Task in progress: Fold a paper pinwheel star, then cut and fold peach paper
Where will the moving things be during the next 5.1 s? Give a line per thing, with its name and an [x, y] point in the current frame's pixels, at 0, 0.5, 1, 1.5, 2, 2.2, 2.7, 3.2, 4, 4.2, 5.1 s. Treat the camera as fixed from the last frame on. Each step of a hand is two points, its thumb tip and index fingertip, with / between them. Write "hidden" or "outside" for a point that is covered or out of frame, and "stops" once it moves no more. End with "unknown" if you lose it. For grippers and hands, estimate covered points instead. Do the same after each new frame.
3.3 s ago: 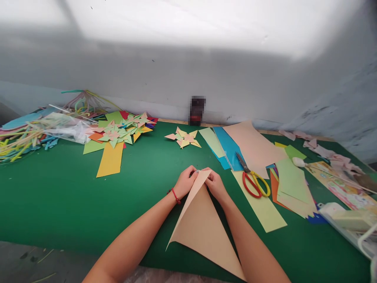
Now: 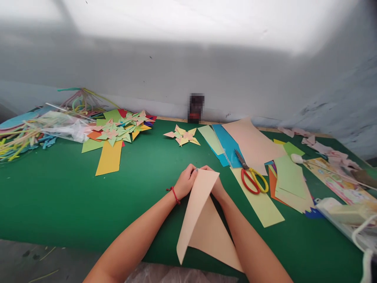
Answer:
left hand: [197, 169]/[196, 175] [196, 168]/[195, 173] [195, 167]/[195, 172] [195, 167]/[195, 172] [194, 168]/[194, 173] [194, 168]/[194, 173] [195, 168]/[195, 173] [195, 168]/[195, 172] [194, 168]/[195, 172] [194, 168]/[195, 173] [191, 166]/[191, 171]

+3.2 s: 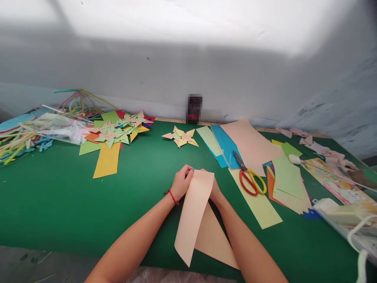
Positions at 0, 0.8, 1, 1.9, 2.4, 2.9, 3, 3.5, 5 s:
folded peach paper sheet: [199, 219] [199, 220] [198, 219] [201, 219] [198, 214] [189, 221] stops
left hand: [193, 170]/[193, 175] [193, 170]/[193, 175] [192, 170]/[193, 175] [189, 168]/[190, 174] [192, 170]/[189, 178] [198, 179]/[193, 186] [198, 179]/[193, 186] stops

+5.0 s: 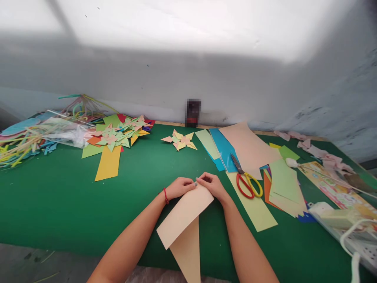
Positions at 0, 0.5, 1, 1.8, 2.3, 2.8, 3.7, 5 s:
folded peach paper sheet: [187, 222] [184, 224] [185, 223] [185, 218] [187, 216] [196, 211] [196, 206] [196, 206]
left hand: [197, 184]/[191, 191] [197, 185]/[190, 191] [197, 184]/[187, 190] [196, 182]/[188, 190] [196, 181]/[187, 188] [193, 174]/[188, 183] stops
right hand: [198, 179]/[200, 183] [197, 182]/[199, 185] [197, 181]/[200, 185] [199, 178]/[202, 183] [203, 174]/[202, 180] [201, 178]/[198, 174] stops

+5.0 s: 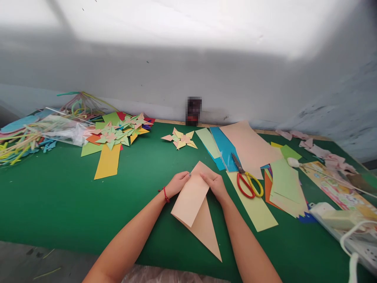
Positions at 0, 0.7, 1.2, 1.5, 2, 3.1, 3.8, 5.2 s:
folded peach paper sheet: [196, 205] [195, 205] [195, 206] [196, 205] [196, 205] [197, 201] [198, 199] [199, 197]
right hand: [202, 175]/[200, 173] [202, 175]/[199, 173] [202, 175]/[199, 173] [202, 175]/[199, 172] [202, 175]/[200, 173] [203, 173]/[203, 171] [205, 172]/[205, 170] [208, 170]/[207, 170]

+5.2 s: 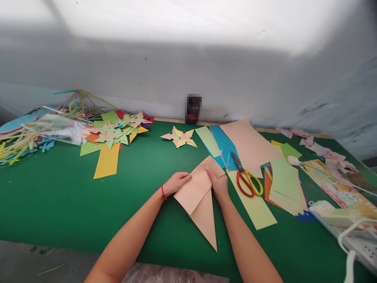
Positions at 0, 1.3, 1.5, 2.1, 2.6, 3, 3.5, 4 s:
folded peach paper sheet: [199, 196] [198, 183] stops
left hand: [193, 176]/[188, 184] [187, 170]/[185, 177] [188, 171]/[185, 177] [187, 171]/[181, 178] stops

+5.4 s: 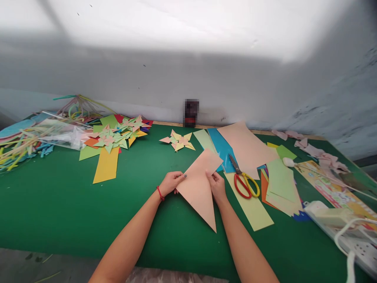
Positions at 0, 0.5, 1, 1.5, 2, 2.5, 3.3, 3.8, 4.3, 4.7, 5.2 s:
folded peach paper sheet: [198, 186] [200, 188] [202, 189] [202, 197] [201, 202] [198, 205] [197, 207] [196, 207] [197, 211] [198, 217] [197, 221]
left hand: [187, 176]/[184, 182] [187, 176]/[182, 184] [188, 180]/[182, 187] [189, 184]/[185, 194] [192, 183]/[189, 189] [192, 183]/[188, 189] [192, 185]/[187, 190] [193, 185]/[187, 190] [192, 183]/[188, 189] [193, 184]/[186, 190] [192, 181]/[183, 187]
right hand: [207, 172]/[204, 172] [209, 171]/[206, 170] [210, 171]/[206, 171] [210, 171]/[210, 178] [205, 175]/[206, 181] [201, 178]/[203, 184] [201, 178]/[201, 180] [201, 178]/[200, 176] [200, 181]/[197, 178] [200, 182]/[197, 181] [198, 186]/[196, 186]

